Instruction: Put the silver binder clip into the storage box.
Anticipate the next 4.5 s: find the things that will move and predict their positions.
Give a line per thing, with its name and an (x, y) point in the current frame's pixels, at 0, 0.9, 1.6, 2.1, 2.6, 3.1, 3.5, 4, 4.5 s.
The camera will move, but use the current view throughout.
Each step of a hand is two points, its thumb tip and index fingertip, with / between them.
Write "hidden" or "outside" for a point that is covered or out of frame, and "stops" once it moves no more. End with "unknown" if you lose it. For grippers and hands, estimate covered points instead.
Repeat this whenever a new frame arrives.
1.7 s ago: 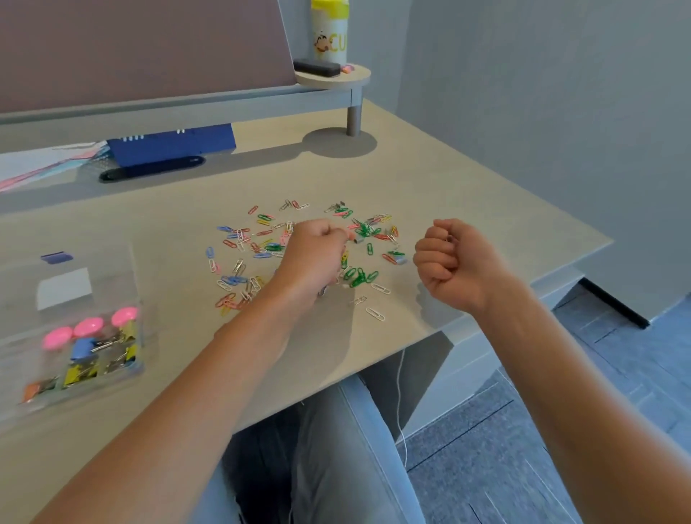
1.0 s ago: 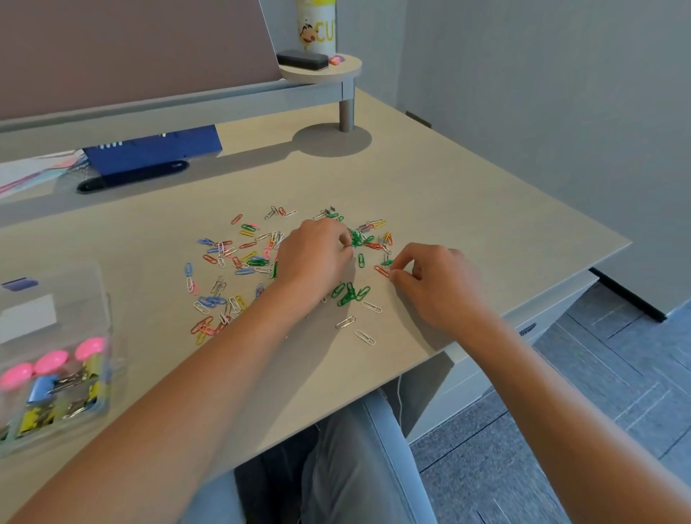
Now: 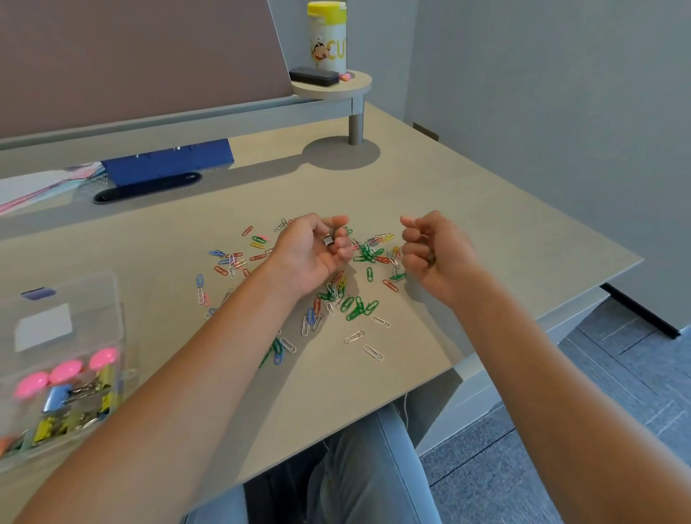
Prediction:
silver binder clips: (340, 225) (340, 225) (333, 215) (327, 207) (326, 214) hidden hidden hidden hidden
left hand: (331, 239)/(346, 226) (327, 218)/(337, 212) (332, 198)/(333, 210) (332, 204)/(329, 212) (333, 215)/(332, 216) (335, 226)/(356, 222) (373, 239)/(370, 235) (355, 230)/(352, 224) (302, 239)/(297, 243)
right hand: (413, 230)/(402, 229) (392, 242)/(382, 247) (393, 242)/(390, 242) (379, 235)/(381, 239) (381, 208)/(384, 233) (400, 209)/(414, 217) (412, 215)/(413, 221) (409, 218)/(408, 225) (366, 228)/(367, 234)

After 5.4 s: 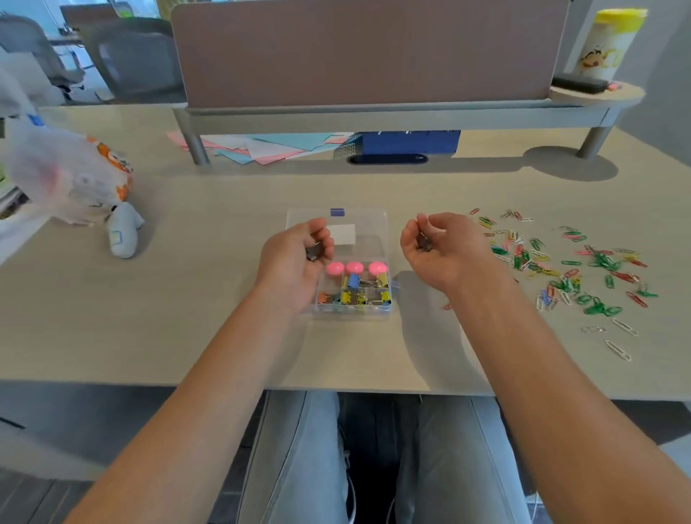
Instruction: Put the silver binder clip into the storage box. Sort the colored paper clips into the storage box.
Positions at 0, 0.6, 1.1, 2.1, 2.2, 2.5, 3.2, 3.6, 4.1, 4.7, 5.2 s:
silver binder clips: (314, 252) (405, 248) (355, 241) (329, 277) stops
silver binder clips: (424, 242) (406, 251) (354, 245) (327, 283) stops
bunch of colored paper clips: (559, 272) (559, 272) (559, 272) (559, 272) (559, 272) (559, 272) (525, 260) (509, 262) (532, 273) (544, 283) (531, 293)
left hand: (315, 249)/(326, 228) (314, 239)/(337, 236) (300, 291)/(287, 261) (309, 304)/(273, 260) (316, 306)/(282, 256) (420, 307)/(387, 250) (523, 281)/(457, 237) (499, 235)/(455, 210) (535, 219)/(531, 203) (546, 246)/(555, 244) (522, 250)/(506, 241)
right hand: (421, 221)/(411, 215) (403, 225)/(391, 221) (356, 218)/(337, 223) (374, 228)/(350, 237) (405, 239)/(382, 248) (524, 282)/(498, 286) (584, 263)/(660, 260) (539, 232)/(536, 231) (606, 248)/(589, 242) (581, 228)/(565, 226) (583, 255)/(561, 245)

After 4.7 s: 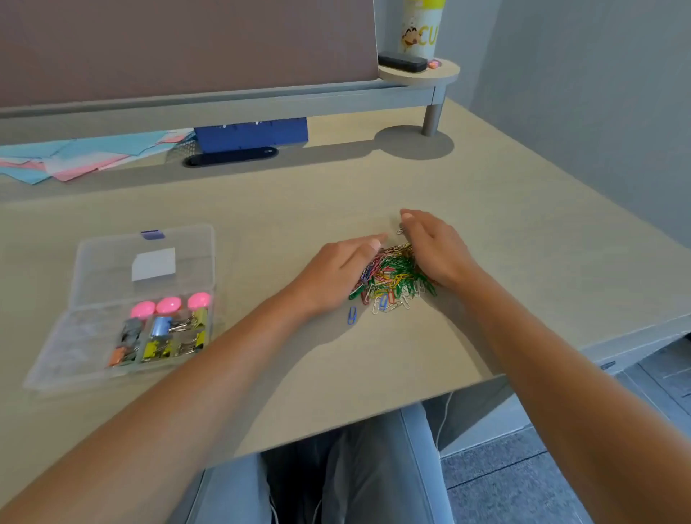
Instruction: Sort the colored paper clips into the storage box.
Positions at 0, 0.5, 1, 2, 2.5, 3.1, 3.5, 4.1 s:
bunch of colored paper clips: (391, 274) (377, 290) (389, 293) (362, 295) (350, 290) (410, 253) (421, 255) (377, 257)
bunch of colored paper clips: hidden hidden hidden hidden (330, 297) (367, 281) (386, 282) (329, 285)
left hand: (372, 243)/(386, 237) (351, 252)/(342, 240) (357, 264)/(363, 257) (300, 256)/(309, 245) (318, 264)/(312, 255) (393, 276)/(350, 263) (385, 264)/(365, 262) (328, 237)/(309, 271)
right hand: (407, 216)/(400, 214) (405, 248)/(389, 239) (397, 255)/(380, 240) (347, 282)/(390, 265) (357, 262)/(380, 268) (422, 227)/(428, 259) (434, 230)/(445, 263) (386, 230)/(400, 263)

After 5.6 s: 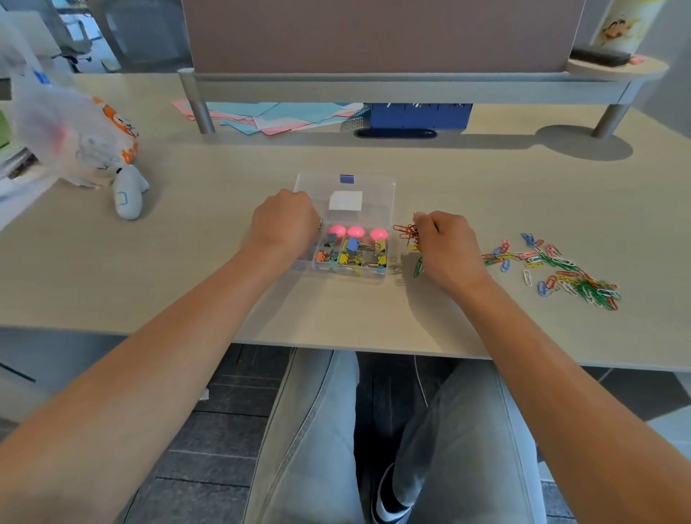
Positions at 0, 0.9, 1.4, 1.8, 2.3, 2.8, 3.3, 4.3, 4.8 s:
bunch of colored paper clips: (410, 236) (411, 236) (409, 236) (408, 235) (375, 206) (315, 236) (312, 254) (306, 261) (301, 264)
left hand: (297, 212)/(295, 225) (308, 204)/(297, 223) (318, 191)/(304, 213) (293, 198)/(283, 207) (279, 219)/(277, 262) (266, 230)/(287, 252) (264, 231)/(285, 253) (258, 238)/(281, 257) (249, 235)/(277, 247)
right hand: (421, 212)/(435, 242) (422, 212)/(433, 242) (423, 214)/(433, 244) (421, 212)/(434, 243) (386, 182)/(395, 216) (320, 201)/(329, 220) (311, 223)/(322, 231) (284, 247)/(306, 254) (278, 238)/(303, 250)

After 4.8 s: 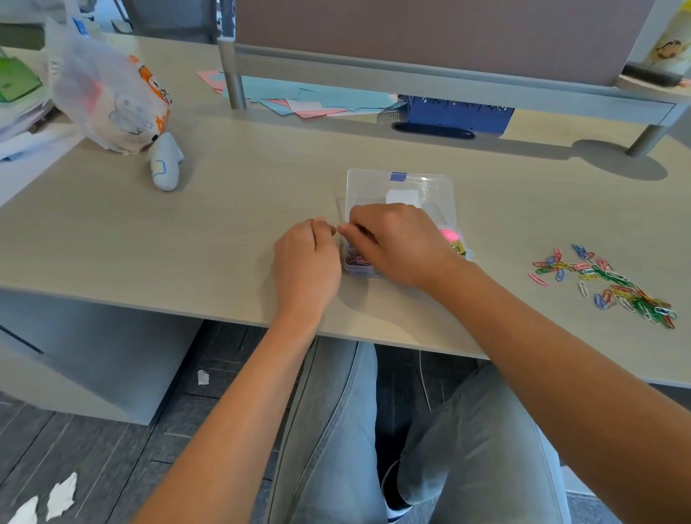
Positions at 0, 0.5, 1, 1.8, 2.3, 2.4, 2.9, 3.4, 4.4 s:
bunch of colored paper clips: (357, 255) (374, 248) stops
bunch of colored paper clips: (594, 276) (594, 276) (594, 276) (594, 276) (594, 276) (594, 276) (594, 276) (594, 276) (568, 272)
bunch of colored paper clips: (642, 303) (642, 303) (642, 303) (642, 303) (642, 303) (642, 303) (642, 303) (621, 293) (580, 275)
left hand: (311, 219)/(334, 234) (322, 219)/(332, 232) (322, 223)/(329, 237) (362, 255)/(362, 246) (374, 258)/(358, 232) (378, 257)/(360, 232) (381, 255)/(359, 232) (544, 268)/(524, 232) (541, 276)/(538, 242)
right hand: (343, 225)/(367, 241) (390, 205)/(392, 226) (386, 210)/(376, 223) (434, 237)/(414, 227) (410, 248)/(389, 229) (409, 247)/(386, 227) (409, 250)/(389, 236) (619, 276)/(610, 258) (568, 273)/(560, 269)

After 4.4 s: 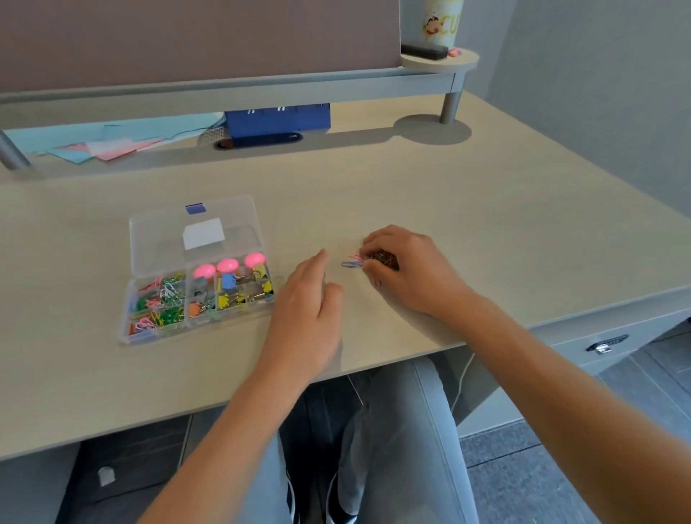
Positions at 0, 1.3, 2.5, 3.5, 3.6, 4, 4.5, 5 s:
bunch of colored paper clips: (376, 259) (405, 257) (325, 235) (296, 249) (276, 245) (123, 252) (158, 286) (162, 294)
bunch of colored paper clips: (387, 259) (431, 261) (403, 267) (392, 246) (364, 237) (327, 250) (279, 268) (279, 267)
left hand: (329, 281)/(326, 245) (415, 210)/(400, 228) (330, 213)/(328, 226) (305, 219)/(300, 237) (286, 215)/(281, 234) (133, 222)/(129, 236) (167, 228)/(157, 247) (175, 240)/(161, 254)
right hand: (370, 263)/(364, 261) (469, 229)/(466, 221) (377, 271)/(431, 264) (402, 229)/(411, 235) (374, 237)/(384, 245) (293, 279)/(298, 279) (287, 273)/(297, 283) (283, 268)/(298, 283)

